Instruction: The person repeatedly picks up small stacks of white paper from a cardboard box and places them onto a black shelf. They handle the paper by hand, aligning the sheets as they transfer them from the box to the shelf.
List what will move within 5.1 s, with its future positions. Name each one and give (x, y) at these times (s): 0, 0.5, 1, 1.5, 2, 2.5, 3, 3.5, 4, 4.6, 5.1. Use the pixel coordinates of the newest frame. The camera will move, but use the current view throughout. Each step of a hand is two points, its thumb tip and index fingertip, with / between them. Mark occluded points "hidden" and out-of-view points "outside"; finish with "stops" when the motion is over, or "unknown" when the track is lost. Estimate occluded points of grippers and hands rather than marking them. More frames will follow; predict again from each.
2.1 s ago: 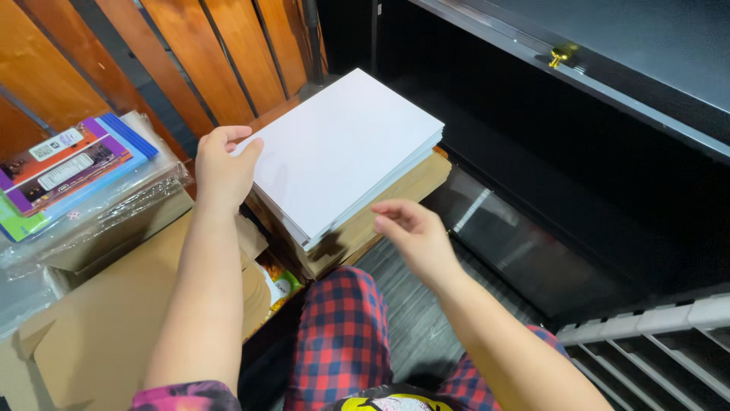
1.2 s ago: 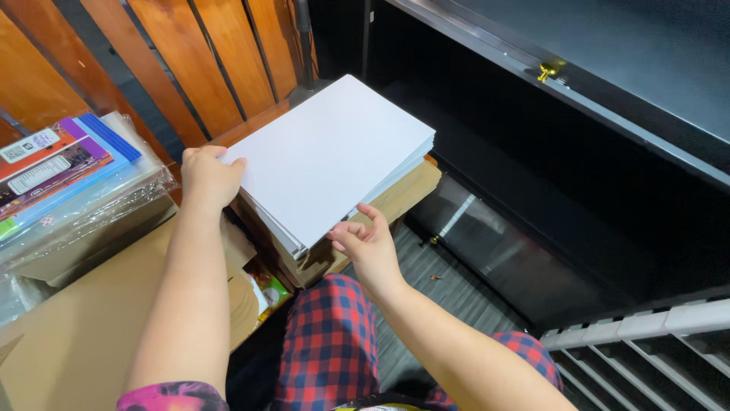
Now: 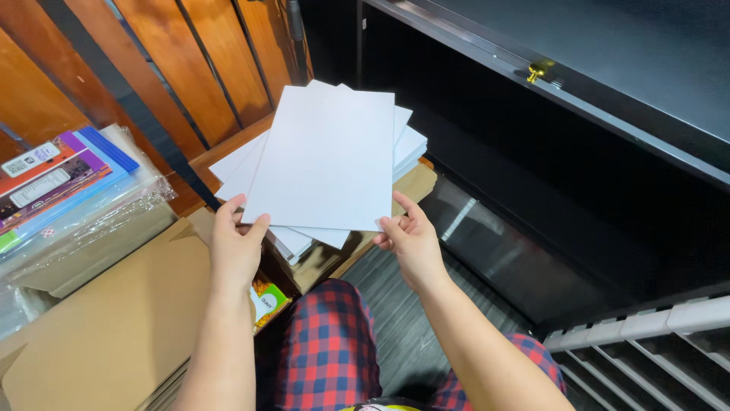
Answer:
thin white paper stack: (325, 156) (326, 156) (326, 156) (326, 142) (500, 70) (720, 38) outside (727, 51) (725, 63) outside outside
left hand: (267, 216)/(241, 201) (256, 223)/(244, 208) (260, 223)/(245, 208) (254, 222)/(236, 200) (397, 158)/(376, 118) (581, 89)/(559, 60) (604, 81)/(586, 57) (601, 88)/(581, 65) (604, 83)/(586, 64) (600, 78)/(585, 65) (601, 78)/(589, 65)
right hand: (383, 220)/(396, 195) (385, 220)/(393, 198) (385, 219)/(392, 199) (394, 215)/(394, 188) (569, 179)/(578, 146) outside outside outside outside outside outside

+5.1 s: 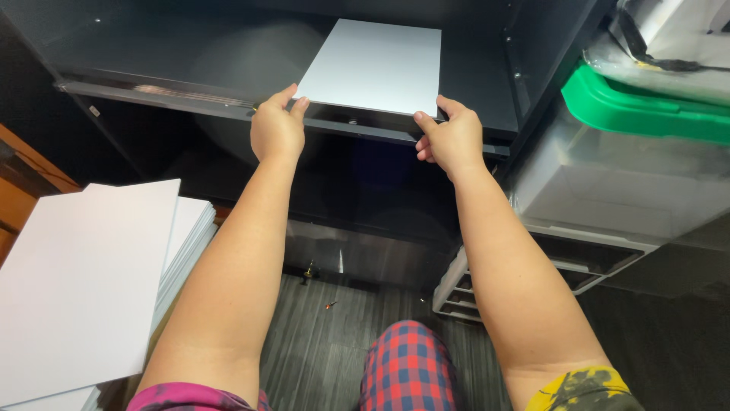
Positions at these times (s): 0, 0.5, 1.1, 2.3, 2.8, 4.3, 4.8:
left hand: (303, 100)/(293, 91) (306, 100)/(295, 92) (300, 97)/(285, 82) outside unknown
right hand: (419, 115)/(440, 105) (420, 115)/(440, 106) (420, 115)/(443, 100) (150, 332)/(192, 263) (128, 352)/(164, 283) (160, 315)/(169, 279) (171, 302)/(182, 268)

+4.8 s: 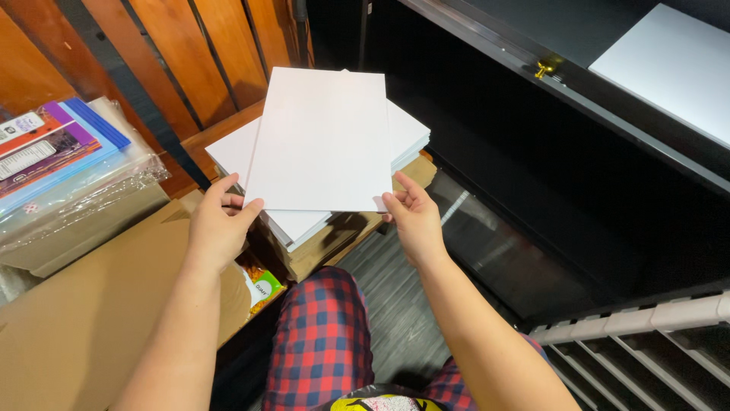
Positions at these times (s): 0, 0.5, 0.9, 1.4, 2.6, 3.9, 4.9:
thin white paper stack: (323, 138) (323, 140) (324, 139) (398, 107) (705, 65) (721, 74) (729, 72)
left hand: (259, 202)/(233, 180) (257, 201)/(240, 182) (258, 198)/(240, 179) (329, 189)/(308, 136) (601, 84)/(576, 55) (600, 78)/(593, 64) (614, 74)/(604, 67)
right hand: (385, 197)/(398, 176) (379, 203)/(395, 179) (379, 203)/(391, 180) (465, 186)/(472, 149) outside outside outside

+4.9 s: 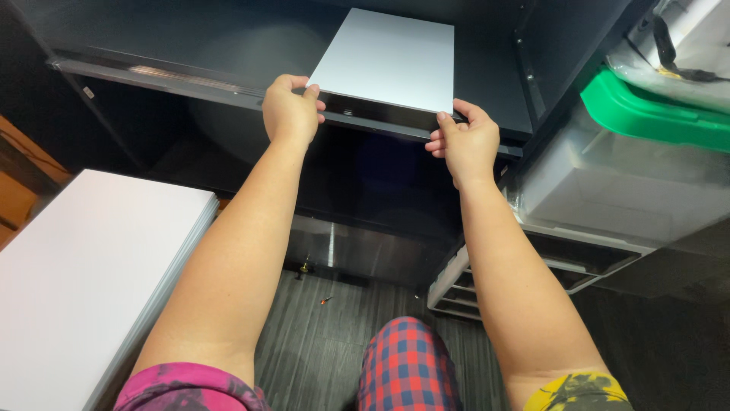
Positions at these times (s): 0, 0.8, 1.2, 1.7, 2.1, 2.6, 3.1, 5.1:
thin white paper stack: (390, 58) (389, 57) (389, 57) (388, 57) (388, 56) (389, 58) (389, 59) (371, 62)
right hand: (443, 113)/(454, 105) (445, 113)/(454, 107) (447, 113)/(454, 107) (447, 114)/(454, 107) (446, 114)/(453, 107) (445, 114)/(453, 108) (446, 114)/(453, 108) (248, 262)/(245, 254)

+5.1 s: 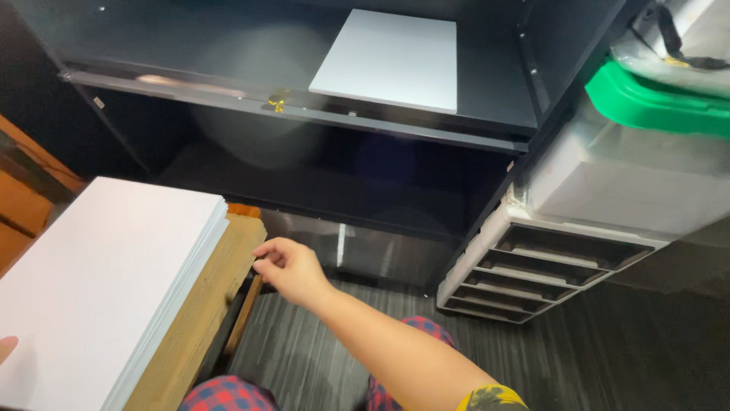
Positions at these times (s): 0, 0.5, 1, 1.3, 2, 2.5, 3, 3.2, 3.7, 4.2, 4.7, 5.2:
thin white paper stack: hidden (97, 291) (86, 295) (91, 289) (81, 295) (78, 297) (78, 300) (78, 297) (87, 284) (88, 279) (88, 276) (93, 259)
right hand: (258, 263)/(255, 256) (194, 311)/(194, 292) (163, 331)/(169, 321) (145, 348)/(151, 332) (127, 356)/(139, 341) (132, 354)/(154, 332) (171, 323)/(185, 304) (187, 306)/(195, 291) (208, 280)/(210, 274) (210, 281)/(212, 261) (208, 294)/(215, 265) (220, 271)/(223, 243)

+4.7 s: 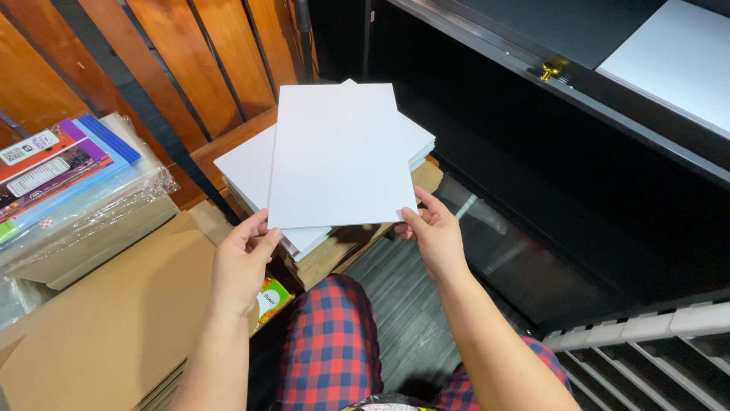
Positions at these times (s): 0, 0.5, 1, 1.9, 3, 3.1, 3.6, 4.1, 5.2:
thin white paper stack: (340, 152) (360, 140) (543, 69) (723, 85) outside outside outside stops
left hand: (277, 233)/(262, 214) (299, 216)/(278, 189) (445, 143)/(427, 103) (596, 103)/(574, 77) (607, 80)/(595, 64) (609, 79)/(598, 64) (618, 76)/(611, 64) (620, 73)/(614, 67) (607, 73)/(604, 67)
right hand: (405, 211)/(415, 191) (433, 197)/(439, 176) (613, 168)/(623, 137) outside outside outside outside outside outside

